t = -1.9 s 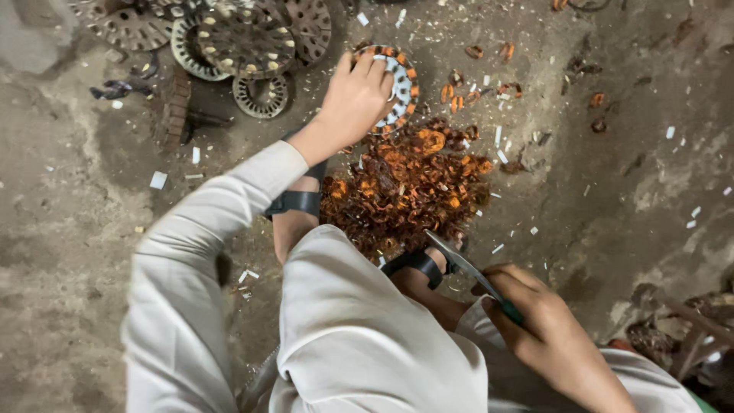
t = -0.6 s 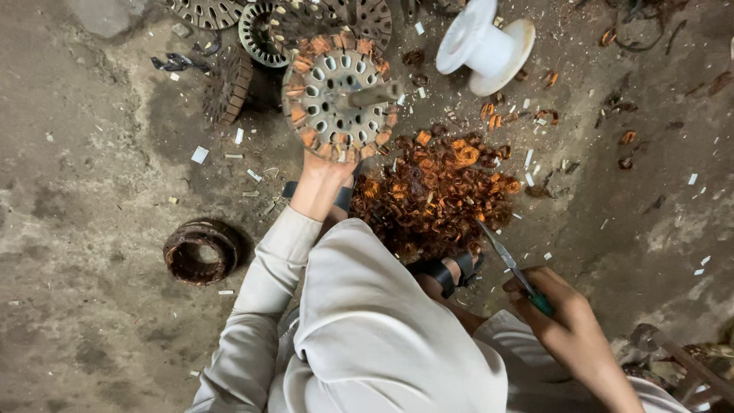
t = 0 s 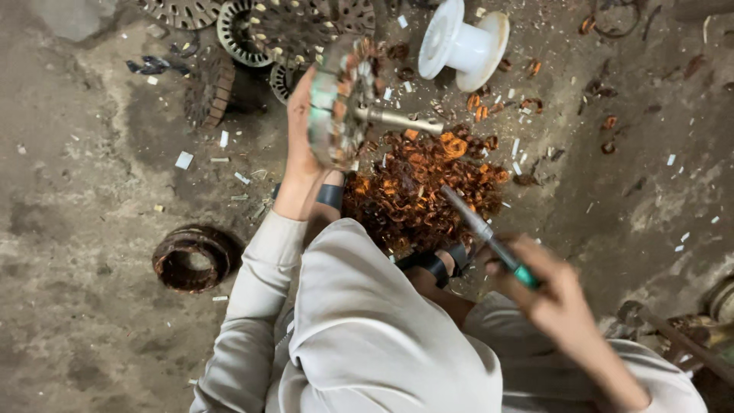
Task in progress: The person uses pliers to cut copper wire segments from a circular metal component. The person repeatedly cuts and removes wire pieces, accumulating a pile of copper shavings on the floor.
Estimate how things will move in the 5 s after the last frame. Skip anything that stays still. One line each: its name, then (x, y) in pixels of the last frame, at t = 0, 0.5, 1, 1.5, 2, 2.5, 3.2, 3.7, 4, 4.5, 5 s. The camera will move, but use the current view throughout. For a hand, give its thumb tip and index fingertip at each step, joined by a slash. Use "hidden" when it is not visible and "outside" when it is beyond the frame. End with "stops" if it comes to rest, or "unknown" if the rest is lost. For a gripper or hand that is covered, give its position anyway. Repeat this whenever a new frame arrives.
round metal stator with copper coils: (344, 103) (307, 120) (330, 114) (440, 87) (436, 81) (446, 80) (444, 82) (436, 89) (443, 94) (446, 88) (450, 94)
green-handled pliers: (487, 235) (450, 177) (422, 131) (514, 148) (492, 85) (471, 165) (467, 153) (442, 158) (440, 157) (448, 147) (444, 155)
white plastic spool: (463, 45) (454, 48) (414, 100) hidden hidden hidden hidden (430, 129) stops
left hand: (321, 88)/(338, 71) (283, 100)/(289, 104) (304, 92)/(299, 93) (453, 87)/(438, 63) (450, 91)/(439, 64) (460, 91)/(469, 41) (454, 91)/(463, 42) (450, 93)/(460, 52) (453, 94)/(465, 48) (455, 90)/(467, 48) (463, 88)/(469, 55)
right hand: (500, 274)/(491, 258) (479, 51)/(498, 55) (411, 134)/(425, 129) (491, 139)/(500, 142) (477, 96)/(479, 97) (466, 190)/(461, 176) (477, 179)/(469, 164) (433, 178)/(428, 168) (425, 178)/(428, 165) (432, 177)/(437, 166) (425, 184)/(433, 167)

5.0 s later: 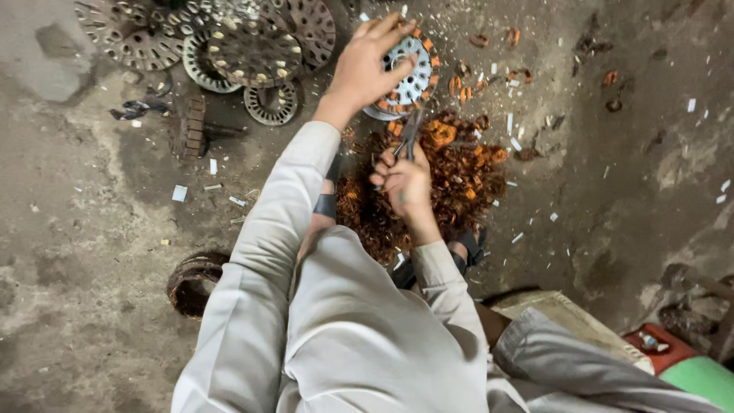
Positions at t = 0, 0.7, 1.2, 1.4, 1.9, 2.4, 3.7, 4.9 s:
round metal stator with copper coils: (400, 72) (393, 72) (378, 79) (377, 78) (378, 79) (370, 75) (373, 80) (374, 85)
green-handled pliers: (408, 138) (399, 154) (391, 156) (381, 166) (387, 150) (399, 153) stops
left hand: (412, 63)/(412, 26) (392, 42)/(365, 35) (379, 36)/(345, 56) (380, 37)/(346, 64) (381, 38)/(349, 61) (382, 39)/(355, 41) (386, 42)/(353, 35) (387, 49)/(354, 40)
right hand: (394, 170)/(399, 151) (378, 179)/(387, 174) (384, 188)/(387, 172) (372, 198)/(370, 179) (388, 181)/(393, 165) (392, 190)/(385, 170) (402, 176)/(394, 172) (386, 170)/(387, 173)

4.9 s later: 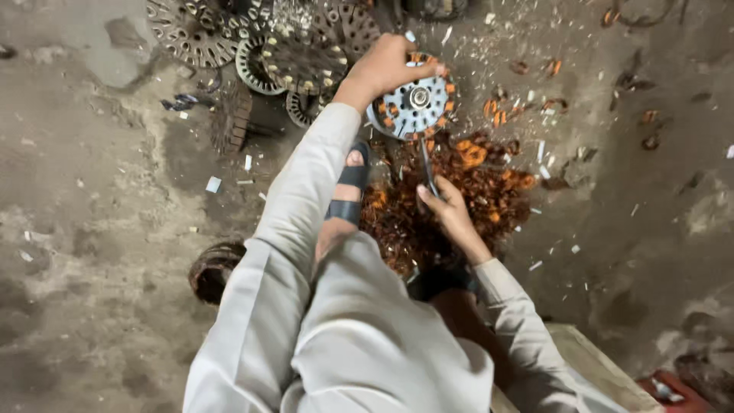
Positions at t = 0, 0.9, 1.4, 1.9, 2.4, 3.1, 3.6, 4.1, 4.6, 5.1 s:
green-handled pliers: (428, 168) (414, 167) (410, 166) (414, 164) (421, 173) (438, 164) (443, 164) (421, 164) (452, 162) (448, 165)
left hand: (434, 65)/(402, 54) (439, 70)/(411, 58) (436, 70)/(408, 55) (438, 70)/(410, 57) (440, 67)/(410, 62) (442, 58)/(412, 42) (445, 60)/(414, 45) (446, 67)/(417, 53) (448, 71)/(424, 49) (448, 68)/(421, 47)
right hand: (415, 181)/(416, 183) (428, 169)/(415, 178) (408, 177)/(401, 181) (401, 180)/(403, 191) (416, 186)/(419, 192) (433, 185)/(434, 195) (438, 176)/(440, 187) (413, 185)/(403, 184) (445, 176)/(451, 188) (445, 179)/(456, 182)

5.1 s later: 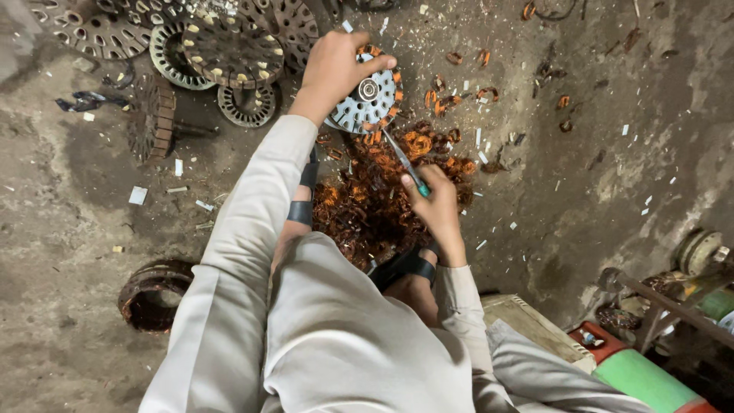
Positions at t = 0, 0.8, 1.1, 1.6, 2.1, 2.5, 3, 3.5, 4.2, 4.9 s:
round metal stator with copper coils: (366, 92) (364, 93) (357, 86) (361, 91) (359, 87) (356, 91) (357, 90) (345, 102) (342, 97) (352, 102)
green-handled pliers: (405, 162) (409, 155) (362, 164) (386, 164) (396, 167) (403, 160) (408, 154) (392, 151) (346, 173) (399, 163)
left hand: (395, 66)/(366, 44) (394, 67)/(367, 46) (391, 67)/(363, 42) (393, 72)/(368, 46) (381, 58)/(348, 47) (371, 54)/(348, 43) (373, 56)/(349, 45) (375, 71)/(354, 54) (378, 75)/(355, 53) (380, 76)/(358, 53)
right hand: (404, 176)/(414, 178) (404, 170)/(404, 171) (376, 178)/(362, 182) (393, 169)/(387, 176) (391, 184)/(393, 178) (403, 173)/(411, 182) (407, 171)/(411, 175) (398, 167)/(398, 167) (360, 181)/(353, 193) (396, 179)/(400, 188)

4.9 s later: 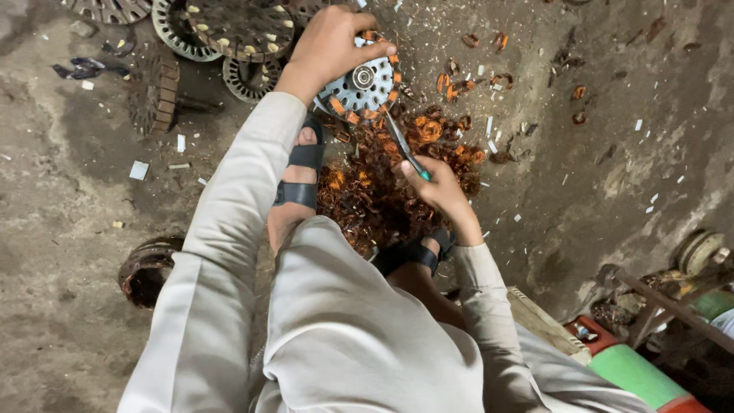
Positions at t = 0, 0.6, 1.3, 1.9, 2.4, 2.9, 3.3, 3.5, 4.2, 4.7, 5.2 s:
round metal stator with copper coils: (361, 79) (354, 80) (342, 81) (344, 79) (341, 83) (347, 86) (337, 76) (338, 77) (344, 78) (340, 84) (348, 84)
green-handled pliers: (406, 147) (404, 134) (345, 160) (406, 140) (411, 126) (402, 130) (383, 130) (382, 129) (384, 140) (417, 145) (409, 144)
left hand: (392, 53)/(371, 27) (388, 57)/(368, 31) (376, 64)/(358, 33) (364, 43)/(346, 24) (357, 39)/(342, 26) (369, 51)/(353, 34) (364, 49)/(348, 32) (365, 47)/(348, 28) (369, 48)/(352, 28) (370, 59)/(358, 37) (377, 64)/(367, 39)
right hand: (403, 164)/(406, 173) (403, 154)/(403, 145) (339, 183)/(337, 185) (423, 171)/(412, 157) (423, 138)/(414, 133) (409, 152)/(399, 144) (399, 166)/(391, 158) (396, 166)/(388, 161) (390, 184)/(392, 175) (421, 178)/(410, 161) (424, 173)/(412, 161)

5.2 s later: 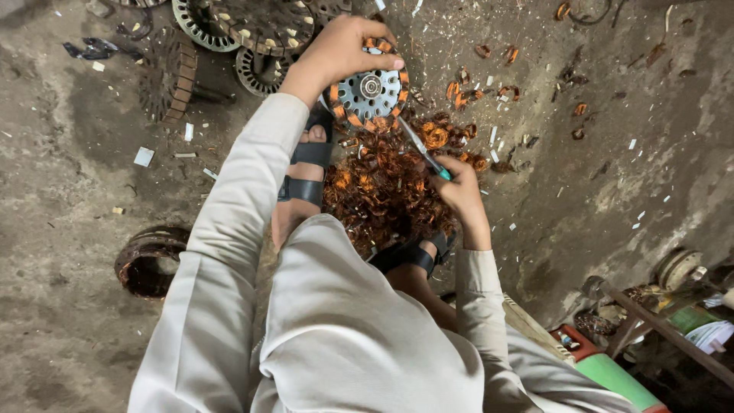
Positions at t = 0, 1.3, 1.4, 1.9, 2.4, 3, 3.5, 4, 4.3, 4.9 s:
round metal stator with copper coils: (368, 86) (355, 94) (359, 85) (355, 85) (367, 76) (370, 78) (373, 76) (378, 70) (382, 68) (375, 67)
green-handled pliers: (423, 149) (375, 160) (381, 157) (387, 152) (385, 162) (383, 150) (387, 144) (398, 154) (401, 126) (377, 150)
left hand: (400, 69)/(390, 44) (391, 77)/(379, 44) (392, 73)/(380, 44) (394, 63)/(381, 42) (394, 47)/(378, 31) (396, 46)/(378, 31) (401, 40)/(382, 27) (397, 32)/(378, 21) (402, 31)/(384, 23) (391, 21)/(371, 11)
right hand: (436, 179)/(425, 166) (373, 175)/(368, 170) (369, 195)/(364, 185) (394, 187)/(383, 172) (396, 202)/(372, 177) (393, 185)/(368, 159) (391, 160)/(396, 153) (401, 186)/(392, 164) (391, 142)/(395, 128) (379, 183)/(369, 161)

